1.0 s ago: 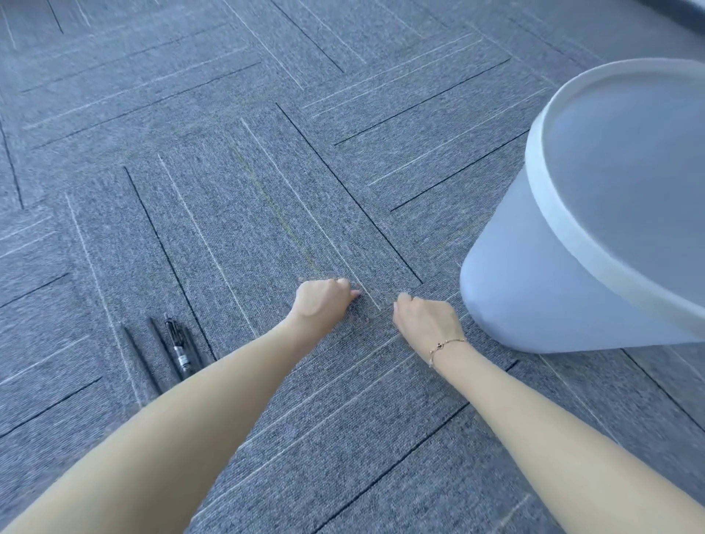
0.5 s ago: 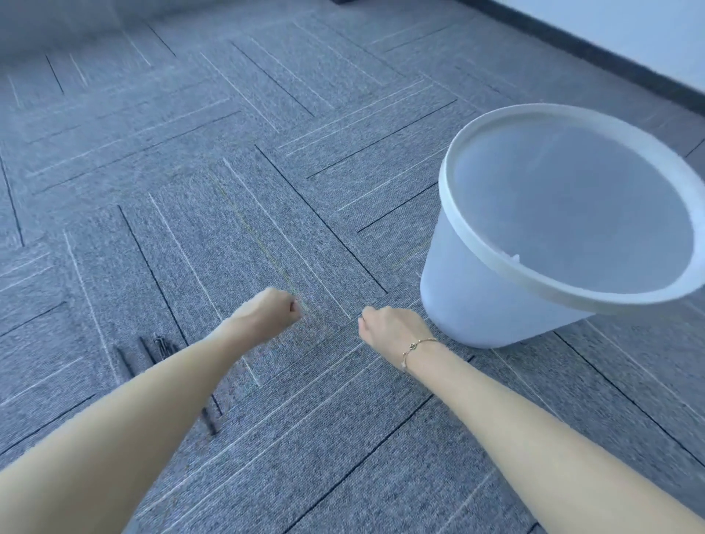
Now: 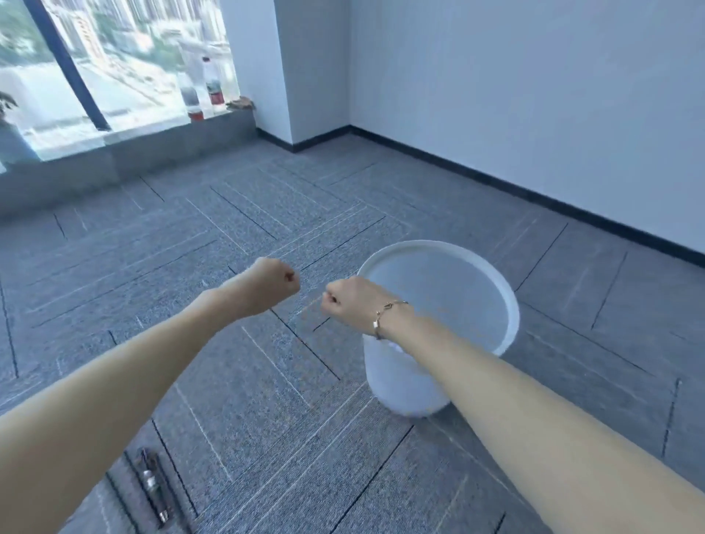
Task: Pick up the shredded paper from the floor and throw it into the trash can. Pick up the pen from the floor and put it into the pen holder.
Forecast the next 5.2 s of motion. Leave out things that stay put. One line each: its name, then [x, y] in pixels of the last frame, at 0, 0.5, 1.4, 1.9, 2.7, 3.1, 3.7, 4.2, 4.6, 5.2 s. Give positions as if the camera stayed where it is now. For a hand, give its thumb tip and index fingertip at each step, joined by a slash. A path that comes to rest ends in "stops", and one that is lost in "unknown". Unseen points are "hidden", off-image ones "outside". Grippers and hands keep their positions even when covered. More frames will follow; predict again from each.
black pencil: [122, 503] [122, 503] [122, 503] [122, 503] [122, 503] [122, 503] [103, 510] [118, 487] [71, 506] [133, 463]
black pencil: [142, 490] [142, 490] [142, 490] [142, 490] [142, 490] [142, 490] [142, 490] [122, 492] [82, 524] [127, 472]
black gel pen with clip: [153, 487] [153, 487] [153, 487] [153, 487] [153, 487] [153, 487] [153, 487] [153, 487] [147, 467] [192, 439]
black pencil: [170, 492] [170, 492] [170, 492] [170, 492] [170, 492] [170, 492] [178, 474] [179, 471] [156, 469] [203, 443]
left hand: [294, 275]/[285, 289] [413, 267]/[407, 268] [418, 311]/[435, 292] [270, 290]/[287, 292] [71, 484]/[78, 492] [113, 489]/[94, 517] [108, 484]/[104, 498] [133, 469]/[118, 485] [63, 496]/[77, 499] [153, 442]/[134, 462]
right hand: [329, 295]/[344, 306] [462, 274]/[465, 288] [471, 314]/[450, 293] [362, 304]/[350, 302] [215, 436]/[215, 439] [178, 483]/[188, 479] [185, 481]/[195, 469] [178, 469]/[190, 462] [151, 484]/[165, 473] [201, 449]/[209, 452]

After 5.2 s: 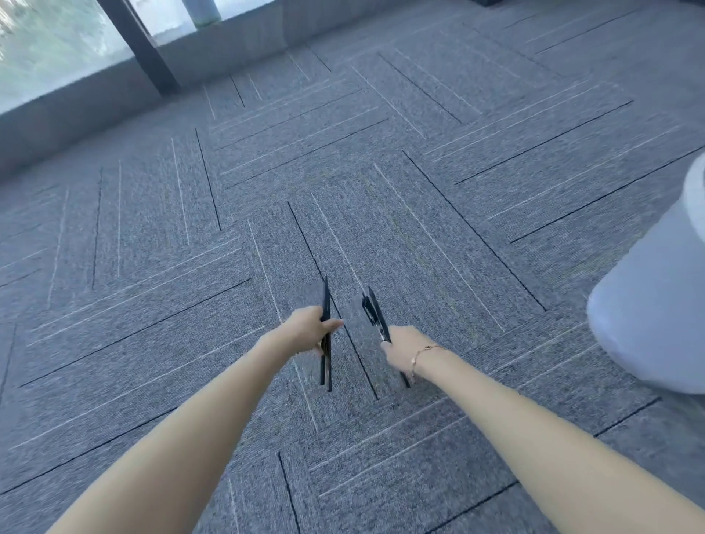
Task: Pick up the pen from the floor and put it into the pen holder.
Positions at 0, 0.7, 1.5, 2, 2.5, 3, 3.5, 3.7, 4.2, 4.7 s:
black pencil: [327, 335] [449, 229] hidden hidden hidden hidden hidden hidden hidden hidden
black pencil: [323, 341] [444, 236] hidden hidden hidden hidden hidden hidden hidden hidden
black gel pen with clip: [378, 328] [592, 252] hidden hidden hidden hidden hidden hidden hidden hidden
black pencil: [388, 336] [608, 266] hidden hidden hidden hidden hidden hidden hidden hidden
left hand: [343, 320]/[327, 333] [477, 214]/[445, 231] unknown
right hand: [387, 342]/[390, 346] [591, 276]/[597, 288] unknown

